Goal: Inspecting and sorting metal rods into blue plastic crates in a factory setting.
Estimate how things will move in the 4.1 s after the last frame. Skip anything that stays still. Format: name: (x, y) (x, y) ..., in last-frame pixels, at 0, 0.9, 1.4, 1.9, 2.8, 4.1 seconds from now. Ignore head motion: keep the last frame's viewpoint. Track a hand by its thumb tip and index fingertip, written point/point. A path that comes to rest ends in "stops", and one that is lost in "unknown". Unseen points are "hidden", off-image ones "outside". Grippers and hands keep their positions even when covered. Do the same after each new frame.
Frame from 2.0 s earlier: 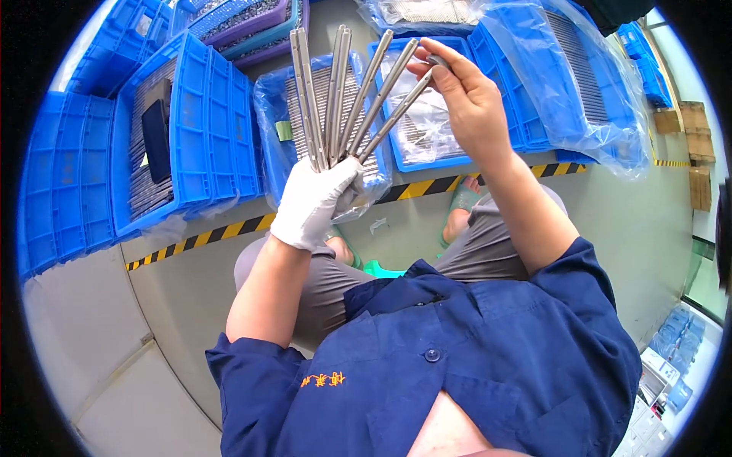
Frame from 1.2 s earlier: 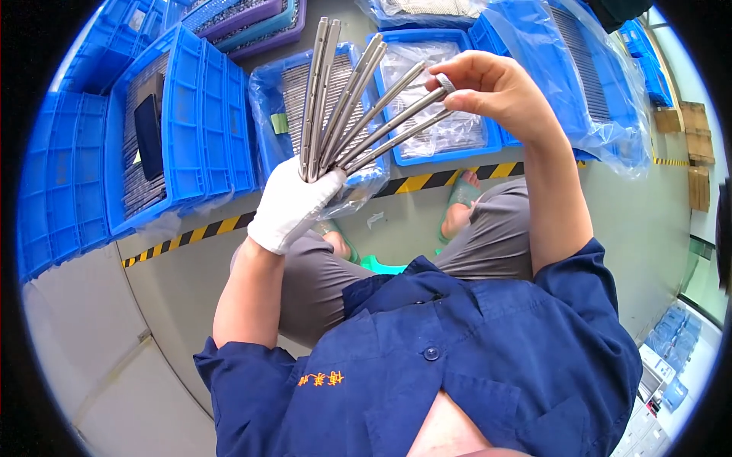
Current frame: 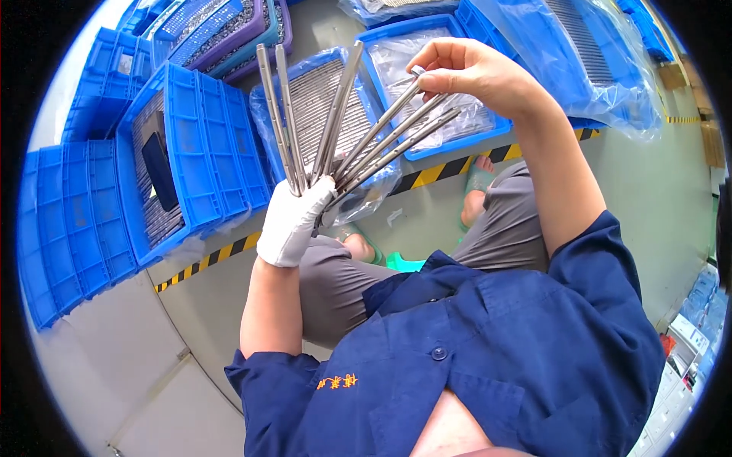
bundle of steel rods: (339, 135) (373, 159) (375, 162) (412, 193) (431, 202) (305, 86)
round metal ring gauge: (420, 73) (432, 59) (423, 80) (421, 72) (444, 73) (545, 49)
left hand: (332, 182)/(341, 173) (356, 206)/(362, 207) (359, 204)/(354, 219) (385, 237)/(387, 231) (403, 240)/(407, 224) (280, 102)/(281, 98)
right hand: (424, 78)/(413, 68) (440, 69)/(414, 53) (433, 101)/(409, 76) (425, 76)/(404, 71) (465, 82)/(425, 65) (557, 50)/(534, 33)

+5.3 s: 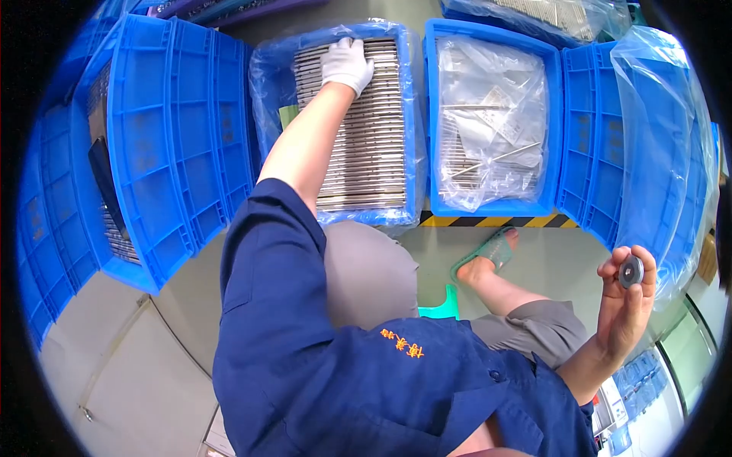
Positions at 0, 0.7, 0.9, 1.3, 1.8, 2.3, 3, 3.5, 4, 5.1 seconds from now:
bundle of steel rods: hidden hidden hidden hidden (660, 92) (658, 96) hidden (494, 394) (430, 384) (430, 314)
round metal ring gauge: (630, 272) (603, 288) (585, 304) (623, 342) (644, 325) (643, 328) hidden hidden hidden hidden
left hand: (372, 59)/(358, 40) (318, 62)/(299, 62) (334, 59)/(311, 46) (690, 171)/(696, 136) (642, 102)/(637, 78) (642, 97)/(637, 80) (688, 269)/(675, 248) (328, 365)/(418, 331) (417, 367)/(404, 360) (414, 325)/(422, 313)
right hand: (636, 290)/(633, 244) (595, 306)/(606, 263) (576, 323)/(589, 283) (612, 362)/(628, 329) (638, 342)/(646, 314) (639, 343)/(648, 315) (637, 311)/(634, 295) (462, 397)/(458, 372) (387, 373)/(375, 326) (477, 296)/(474, 273)

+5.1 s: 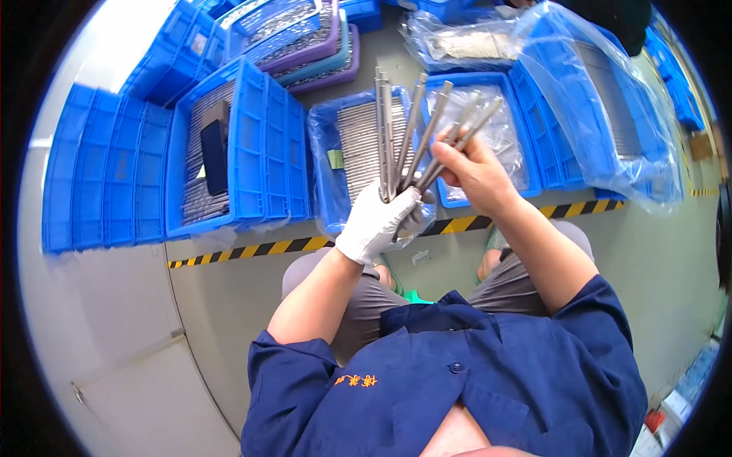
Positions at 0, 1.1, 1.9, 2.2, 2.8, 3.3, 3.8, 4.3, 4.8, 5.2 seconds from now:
bundle of steel rods: (412, 151) (376, 180) (453, 294) (464, 241) (443, 156) (390, 143) (399, 147) (406, 151) (404, 155) (408, 162)
round metal ring gauge: hidden hidden hidden hidden hidden hidden (479, 101) (484, 105) (506, 107) (495, 129)
left hand: (416, 193)/(422, 195) (394, 166)/(406, 173) (472, 333)/(478, 322) (420, 261)/(463, 262) (444, 215)/(453, 220) (395, 185)/(399, 196) (400, 191)/(403, 205) (408, 192)/(410, 208) (390, 199)/(390, 206) (396, 204)/(395, 208)
right hand: (436, 144)/(434, 142) (416, 219)/(392, 201) (449, 292)/(441, 289) (445, 230)/(444, 230) (420, 154)/(415, 154) (451, 186)/(423, 174) (485, 100)/(465, 84) (478, 108)/(473, 87) (506, 120)/(491, 90) (493, 145)/(479, 116)

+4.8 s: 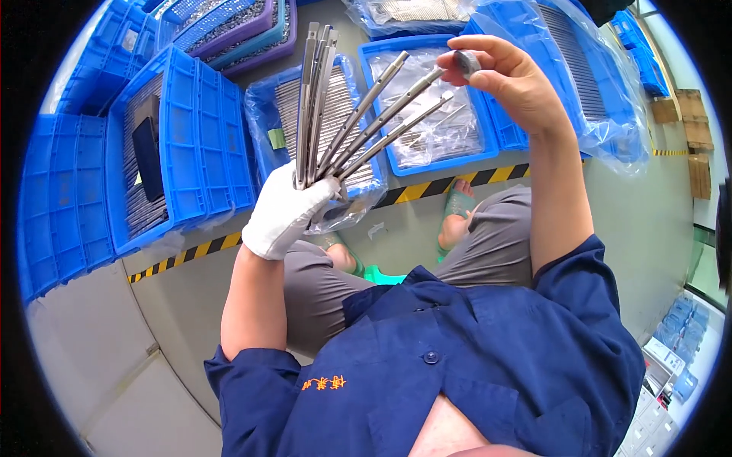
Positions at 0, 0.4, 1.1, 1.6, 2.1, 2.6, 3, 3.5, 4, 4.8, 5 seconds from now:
bundle of steel rods: (347, 126) (352, 134) (369, 142) (359, 145) (379, 166) (385, 169) (388, 172) (415, 215) (394, 179) (408, 97) (384, 114)
round metal ring gauge: (465, 64) (453, 89) (440, 89) (457, 65) (433, 95) (444, 88) (431, 110) (441, 105) (489, 40) hidden hidden
left hand: (335, 178)/(336, 184) (343, 183)/(342, 186) (349, 195)/(347, 190) (345, 182)/(349, 181) (359, 202)/(357, 210) (367, 208)/(358, 218) (371, 218)/(362, 224) (392, 253)/(396, 232) (383, 230)/(385, 212) (292, 137)/(327, 128) (327, 143)/(367, 143)
right hand: (465, 78)/(447, 47) (452, 107)/(433, 76) (438, 108)/(423, 83) (453, 75)/(438, 63) (432, 113)/(418, 92) (451, 104)/(424, 76) (441, 129)/(420, 99) (453, 125)/(420, 96) (494, 41)/(480, 25) (370, 86)/(367, 95) (346, 113)/(348, 123)

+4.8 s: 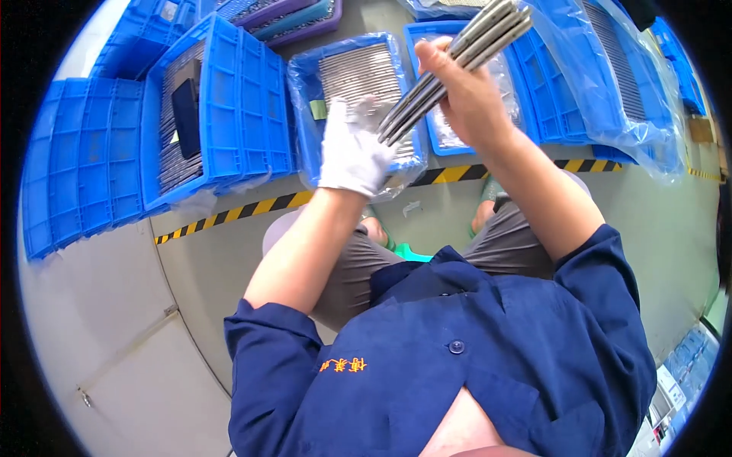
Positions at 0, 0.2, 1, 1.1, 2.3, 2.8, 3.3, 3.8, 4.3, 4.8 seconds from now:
bundle of steel rods: (453, 69) (428, 84) (360, 91) (363, 90) (386, 99) (389, 103) (415, 122) (418, 128) (423, 137) (426, 130)
round metal ring gauge: hidden hidden hidden hidden (487, 48) (477, 64) (470, 53) (476, 67) (479, 79) (502, 43)
left hand: (334, 103)/(369, 97) (369, 110)/(409, 113) (372, 138)/(378, 147) (374, 140)/(380, 150) (379, 154)/(381, 163) (384, 162)/(382, 163) (394, 173)/(398, 175) (402, 175)/(398, 188) (406, 188)/(401, 198) (408, 173)/(399, 179)
right hand: (415, 54)/(412, 63) (390, 79)/(392, 89) (440, 96)/(415, 83) (452, 60)/(434, 44) (497, 58)/(469, 29) (480, 80)/(462, 51) (479, 64)/(452, 49) (481, 76)/(463, 57) (483, 96)/(463, 64) (502, 52)/(484, 41)

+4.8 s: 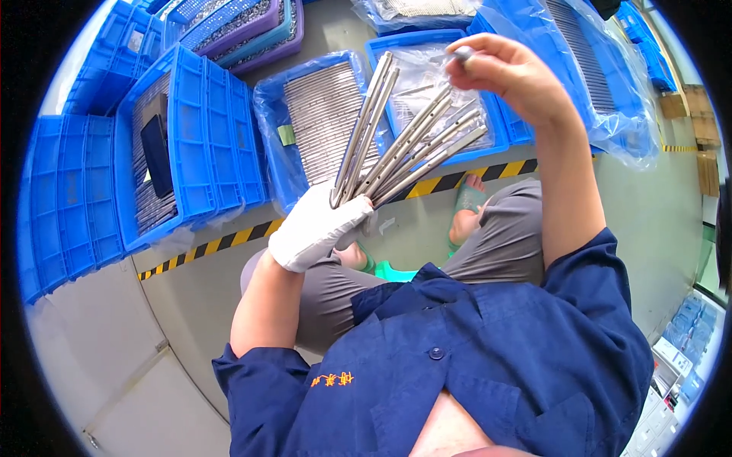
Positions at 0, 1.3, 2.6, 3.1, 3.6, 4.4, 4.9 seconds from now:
bundle of steel rods: (391, 154) (429, 188) (320, 163) (350, 178) (358, 177) stops
round metal ring gauge: (462, 57) (486, 61) (519, 40) (523, 62) (519, 71) (511, 76) (503, 80)
left hand: (376, 200)/(369, 205) (406, 225)/(393, 243) (297, 173)/(303, 160) (337, 188)/(341, 170) (347, 181)/(349, 171) (349, 174)/(347, 168) (350, 180)/(350, 176)
right hand: (463, 66)/(444, 56) (493, 61)/(463, 50) (526, 37)/(502, 24) (528, 58)/(509, 50) (525, 70)/(507, 56) (515, 77)/(497, 62) (507, 82)/(490, 65)

